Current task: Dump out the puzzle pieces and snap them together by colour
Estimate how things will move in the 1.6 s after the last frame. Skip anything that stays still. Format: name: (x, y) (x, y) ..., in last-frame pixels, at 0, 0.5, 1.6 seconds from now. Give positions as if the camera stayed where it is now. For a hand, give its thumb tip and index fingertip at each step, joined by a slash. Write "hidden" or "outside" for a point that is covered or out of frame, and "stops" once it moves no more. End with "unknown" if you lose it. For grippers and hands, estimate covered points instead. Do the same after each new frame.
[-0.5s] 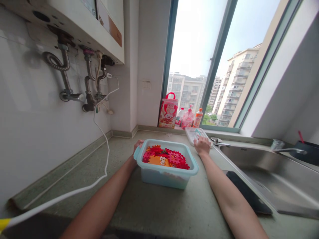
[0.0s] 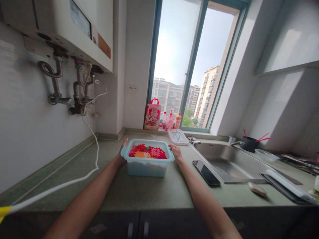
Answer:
light blue plastic box: (148, 161) (147, 161) (150, 150)
pile of colourful puzzle pieces: (148, 152) (148, 152) (149, 142)

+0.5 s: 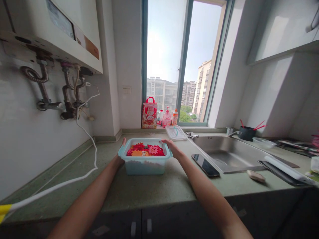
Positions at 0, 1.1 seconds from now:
light blue plastic box: (146, 159) (148, 148)
pile of colourful puzzle pieces: (146, 151) (146, 140)

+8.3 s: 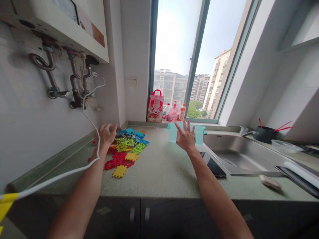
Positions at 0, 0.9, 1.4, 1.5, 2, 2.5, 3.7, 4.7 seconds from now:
green puzzle piece: hidden hidden hidden hidden hidden hidden (142, 144) (151, 144)
right hand: (180, 135)/(176, 122) (183, 131)/(186, 128) (186, 133)/(183, 127) (187, 134)/(183, 131) (191, 138)/(189, 136) (169, 141)/(161, 131) (150, 150)/(147, 142) (153, 149)/(152, 144)

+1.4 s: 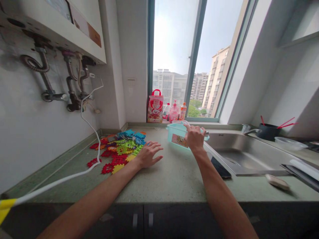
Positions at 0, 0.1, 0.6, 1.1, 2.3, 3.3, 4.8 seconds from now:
green puzzle piece: hidden hidden hidden hidden (142, 146) (151, 146) (156, 148)
left hand: (162, 157)/(164, 150) (162, 157)/(164, 150) (150, 151)/(150, 147) (148, 150)/(151, 147) (138, 150)/(136, 148) (150, 156)/(150, 143) (144, 156)/(142, 151)
right hand: (187, 133)/(184, 127) (189, 135)/(185, 131) (193, 138)/(190, 136) (171, 142)/(162, 131) (151, 152)/(147, 143) (154, 150)/(152, 146) (158, 152)/(155, 146)

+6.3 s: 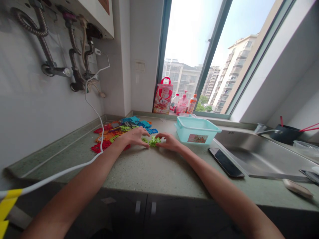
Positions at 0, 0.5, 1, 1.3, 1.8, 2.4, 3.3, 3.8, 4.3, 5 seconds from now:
green puzzle piece: (156, 140) (155, 142) (157, 141) (160, 136) (157, 141) (193, 114) hidden hidden hidden hidden
green puzzle piece: (147, 140) (145, 141) (150, 143) (155, 142) (154, 143) (194, 117) hidden hidden hidden hidden
left hand: (148, 146)/(150, 139) (140, 142)/(144, 141) (145, 143)/(148, 142) (151, 145)/(151, 142) (150, 132)/(145, 135) (150, 134)/(144, 137) (151, 136)/(143, 140) (131, 124)/(127, 126) (132, 132)/(123, 125) (130, 129)/(125, 125)
right hand: (156, 144)/(155, 139) (157, 145)/(155, 141) (157, 146)/(155, 141) (159, 141)/(158, 136) (156, 147)/(153, 141) (191, 118)/(191, 112) (189, 126)/(190, 131) (190, 125)/(192, 131) (182, 121)/(182, 120) (171, 133)/(169, 134)

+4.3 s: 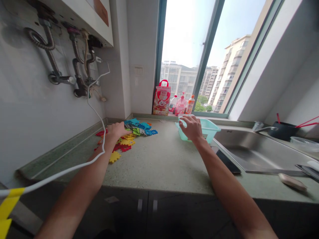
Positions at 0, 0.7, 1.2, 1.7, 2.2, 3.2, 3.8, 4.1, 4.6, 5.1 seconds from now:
green puzzle piece: hidden hidden hidden (127, 125) (127, 124) (154, 133) (156, 134) (159, 136) (157, 140) (169, 142)
left hand: (133, 134)/(124, 128) (131, 131)/(125, 127) (131, 133)/(126, 127) (130, 129)/(123, 130) (125, 124)/(123, 125) (157, 130)/(153, 140) (153, 131)/(152, 141) (158, 137)/(156, 146) (155, 139)/(154, 147) (118, 142)/(115, 136)
right hand: (180, 122)/(179, 120) (169, 133)/(168, 135) (169, 135)/(167, 137) (169, 137)/(167, 138) (168, 138)/(166, 140) (156, 145)/(158, 125) (158, 141)/(156, 132) (163, 140)/(158, 130) (159, 145)/(156, 136) (170, 146)/(169, 142)

